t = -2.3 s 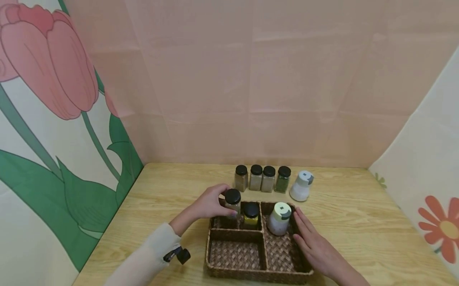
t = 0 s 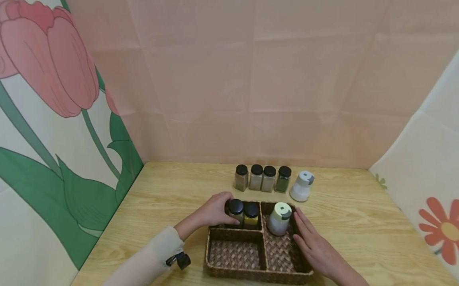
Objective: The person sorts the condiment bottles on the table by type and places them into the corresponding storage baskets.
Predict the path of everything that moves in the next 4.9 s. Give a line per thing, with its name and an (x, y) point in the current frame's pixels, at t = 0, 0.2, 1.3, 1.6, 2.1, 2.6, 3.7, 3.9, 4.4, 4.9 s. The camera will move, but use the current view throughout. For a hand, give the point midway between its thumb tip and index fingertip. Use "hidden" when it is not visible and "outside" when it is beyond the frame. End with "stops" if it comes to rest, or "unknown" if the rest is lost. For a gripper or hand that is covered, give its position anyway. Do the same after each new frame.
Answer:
left hand: (249, 216) (250, 216) (249, 218) (249, 218) (249, 218) (250, 218) (251, 210) (250, 201) (246, 184) (247, 175)

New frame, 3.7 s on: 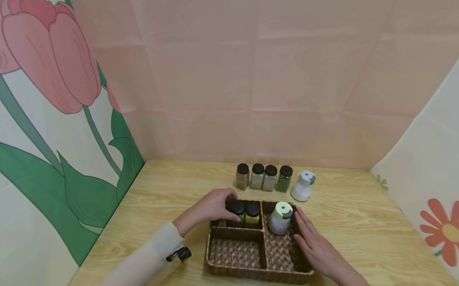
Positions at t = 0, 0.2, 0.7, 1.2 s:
left hand: (252, 209) (252, 200) (248, 183) (248, 175)

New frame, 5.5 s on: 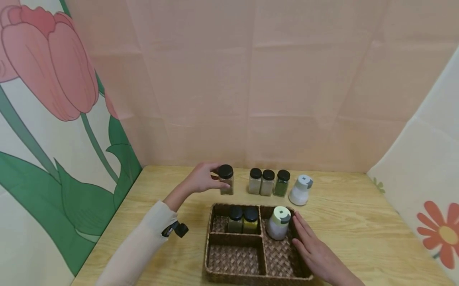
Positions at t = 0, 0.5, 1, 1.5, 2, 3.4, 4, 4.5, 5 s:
black-lidded jar of brown spice: (226, 180) (225, 185) (222, 190) (221, 197) (221, 201) (219, 212) (219, 214) stops
left hand: (242, 179) (240, 185) (238, 191) (237, 197) (236, 200) (235, 211) (236, 215) stops

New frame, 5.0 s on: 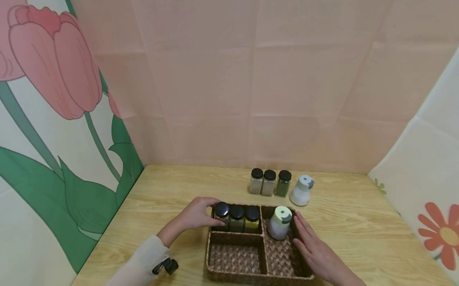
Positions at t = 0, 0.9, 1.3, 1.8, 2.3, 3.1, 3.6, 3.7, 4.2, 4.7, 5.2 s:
left hand: (238, 217) (237, 216) (237, 216) (237, 216) (236, 216) (235, 214) (235, 213) (235, 212) (230, 210) (227, 216) (226, 219)

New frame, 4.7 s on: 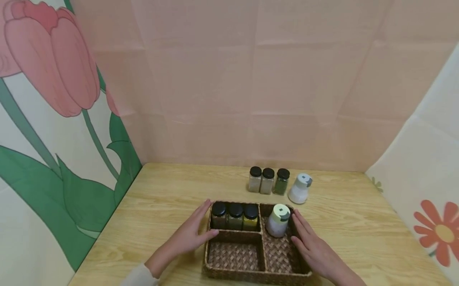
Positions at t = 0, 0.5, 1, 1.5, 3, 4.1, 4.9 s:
left hand: (227, 214) (225, 217) (225, 217) (224, 217) (226, 233) (225, 232) unknown

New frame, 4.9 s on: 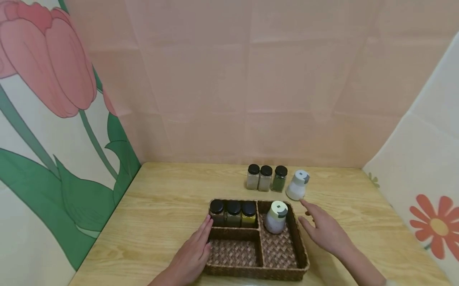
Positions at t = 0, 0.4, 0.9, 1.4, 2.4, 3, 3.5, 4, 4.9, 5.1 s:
right hand: (311, 208) (321, 191) (321, 184) (318, 180) (310, 181) (311, 179) (314, 177) (313, 174) (311, 178) (311, 180)

